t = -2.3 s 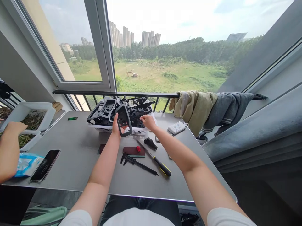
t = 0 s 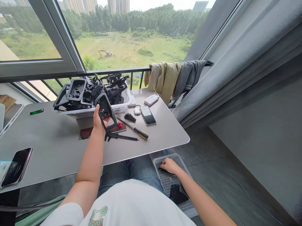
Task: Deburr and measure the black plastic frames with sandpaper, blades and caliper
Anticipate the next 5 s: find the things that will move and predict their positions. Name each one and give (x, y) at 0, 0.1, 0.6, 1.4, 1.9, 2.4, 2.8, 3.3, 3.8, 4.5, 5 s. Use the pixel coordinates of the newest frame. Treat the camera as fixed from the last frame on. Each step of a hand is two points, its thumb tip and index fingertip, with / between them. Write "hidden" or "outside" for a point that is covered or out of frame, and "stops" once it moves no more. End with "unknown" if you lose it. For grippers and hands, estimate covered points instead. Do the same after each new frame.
black plastic frame with rounded opening: (106, 112) (106, 112) (104, 112) (104, 114) (106, 114) (109, 114) (104, 112) (95, 108) (101, 107) stops
black caliper: (121, 137) (121, 137) (121, 137) (121, 137) (121, 137) (121, 137) (117, 136) (125, 121) (107, 105) (107, 106) (108, 107)
left hand: (98, 104)/(104, 106) (98, 104)/(104, 106) (96, 105)/(102, 106) (97, 107)/(102, 107) (99, 107)/(104, 109) (101, 106)/(106, 108) (95, 105)/(101, 106) (83, 102)/(91, 102) (89, 99)/(96, 99) (90, 101)/(97, 101) (91, 99)/(98, 101)
right hand: (158, 161)/(159, 159) (155, 156)/(157, 157) (154, 152)/(154, 157) (152, 167)/(147, 160) (146, 115)/(149, 113) (134, 114)/(137, 110) (121, 142)/(120, 138) (125, 125)/(125, 126) (113, 112)/(110, 111) (116, 114)/(111, 111) (119, 114)/(114, 111)

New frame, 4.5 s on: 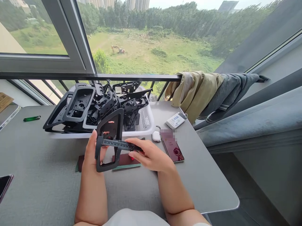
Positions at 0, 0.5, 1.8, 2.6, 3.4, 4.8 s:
black plastic frame with rounded opening: (109, 139) (108, 141) (111, 145) (113, 144) (100, 135) (104, 146)
black caliper: (120, 145) (121, 148) (122, 153) (121, 153) (117, 165) (130, 137)
left hand: (94, 126)/(104, 124) (94, 128)/(106, 126) (94, 138)/(105, 132) (97, 138)/(108, 132) (80, 126)/(94, 118) (87, 124)/(103, 123)
right hand: (130, 151)/(123, 143) (135, 153)/(128, 144) (136, 157)/(129, 146) (139, 155)/(129, 146) (124, 170)/(126, 162) (133, 142)/(131, 133)

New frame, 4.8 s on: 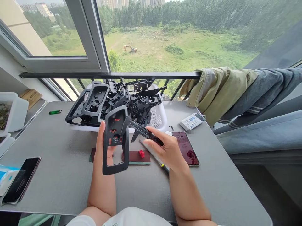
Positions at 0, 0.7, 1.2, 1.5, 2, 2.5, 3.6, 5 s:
black plastic frame with rounded opening: (116, 139) (116, 141) (116, 141) (117, 140) (100, 132) (100, 131) (105, 128) (119, 133)
black caliper: (144, 132) (142, 133) (143, 135) (145, 130) (142, 138) (140, 137) (139, 136) (152, 129)
left hand: (102, 118)/(117, 118) (109, 120)/(120, 122) (109, 119)/(121, 121) (102, 119)/(117, 119) (76, 133)/(81, 114) (78, 132)/(83, 114) (114, 137)/(96, 115) (112, 123)/(124, 116)
right hand: (145, 139)/(143, 129) (145, 138)/(141, 128) (144, 140)/(141, 130) (147, 135)/(144, 126) (145, 144)/(141, 131) (144, 144)/(140, 132) (138, 144)/(135, 129) (152, 136)/(149, 123)

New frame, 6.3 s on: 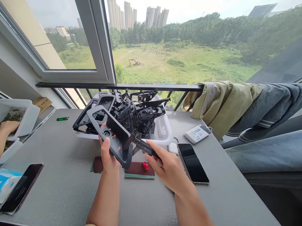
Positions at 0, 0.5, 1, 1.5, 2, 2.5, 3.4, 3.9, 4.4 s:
black plastic frame with rounded opening: (111, 134) (109, 135) (115, 136) (156, 161) (135, 210) (121, 209) (128, 203) (126, 205) (126, 207)
black caliper: (145, 148) (145, 148) (159, 143) (220, 198) (159, 188) (139, 164) (140, 170) stops
metal file with black and yellow handle: (167, 179) (167, 179) (167, 179) (167, 179) (167, 179) (167, 179) (171, 181) (172, 185) (163, 166)
left hand: (106, 135)/(105, 122) (105, 136)/(102, 124) (107, 135)/(110, 128) (137, 146)/(137, 150) (141, 179)/(135, 172) (122, 172)/(121, 169) (132, 167)/(134, 169) (131, 180)/(131, 176) (130, 181)/(129, 176)
right hand: (149, 154)/(145, 141) (148, 155)/(143, 142) (151, 151)/(154, 138) (173, 165)/(161, 160) (144, 180)/(140, 177) (142, 170)/(139, 160) (156, 164)/(155, 161) (157, 165)/(157, 162) (156, 167)/(158, 161)

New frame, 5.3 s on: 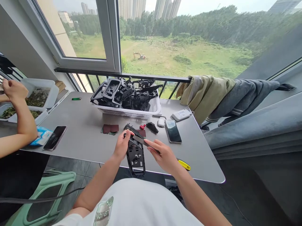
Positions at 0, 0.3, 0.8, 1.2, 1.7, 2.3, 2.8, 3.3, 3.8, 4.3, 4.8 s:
black plastic frame with rounded opening: (135, 156) (135, 157) (136, 157) (136, 159) (141, 160) (144, 158) (141, 155) (140, 155) (139, 156) (141, 155) (139, 135)
metal file with black and yellow handle: (159, 152) (162, 155) (162, 155) (159, 150) (154, 158) (162, 160) (156, 163) (156, 165) (158, 163) (159, 163) (157, 171)
left hand: (130, 129)/(132, 135) (130, 130)/(132, 136) (131, 132)/(133, 137) (138, 139)/(132, 138) (137, 139)/(136, 139) (138, 149)/(139, 144) (141, 156)/(141, 147) (139, 157)/(141, 149) (139, 155)/(138, 147) (134, 144)/(128, 144) (126, 140)/(124, 143)
right hand: (149, 146)/(142, 140) (151, 149)/(144, 144) (152, 150)/(145, 144) (153, 148)/(147, 141) (146, 146)/(142, 141) (155, 148)/(150, 142) (153, 162)/(143, 159) (153, 163)/(144, 160) (154, 161)/(145, 158) (155, 160)/(145, 156) (151, 159)/(144, 158)

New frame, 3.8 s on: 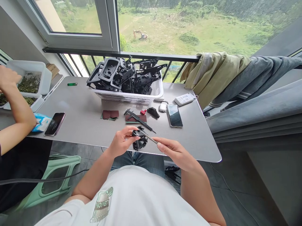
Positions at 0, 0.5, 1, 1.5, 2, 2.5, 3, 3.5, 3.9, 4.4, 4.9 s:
black plastic frame with rounded opening: (140, 139) (142, 138) (140, 118) (137, 112) (135, 112) (138, 115) (139, 116) (136, 113) (137, 115) (142, 117) (141, 116)
metal file with black and yellow handle: (159, 144) (160, 145) (158, 152) (146, 151) (146, 150) (145, 149) (154, 149) (157, 150) (161, 149) (152, 144) (153, 145)
left hand: (140, 138)/(138, 131) (135, 127)/(129, 128) (126, 123)/(125, 127) (125, 125)/(126, 128) (124, 125)/(125, 127) (125, 125)/(124, 127) (127, 123)/(120, 127) (122, 121)/(115, 125) (127, 122)/(117, 125) (131, 125)/(121, 128) (129, 127)/(123, 129)
right hand: (155, 143)/(146, 141) (156, 142)/(146, 139) (152, 141)/(145, 141) (141, 141)/(137, 144) (141, 142)/(136, 144) (141, 142)/(136, 144) (144, 142)/(142, 141) (146, 145)/(153, 153) (146, 142)/(148, 147) (148, 136)/(141, 143) (143, 138)/(140, 136)

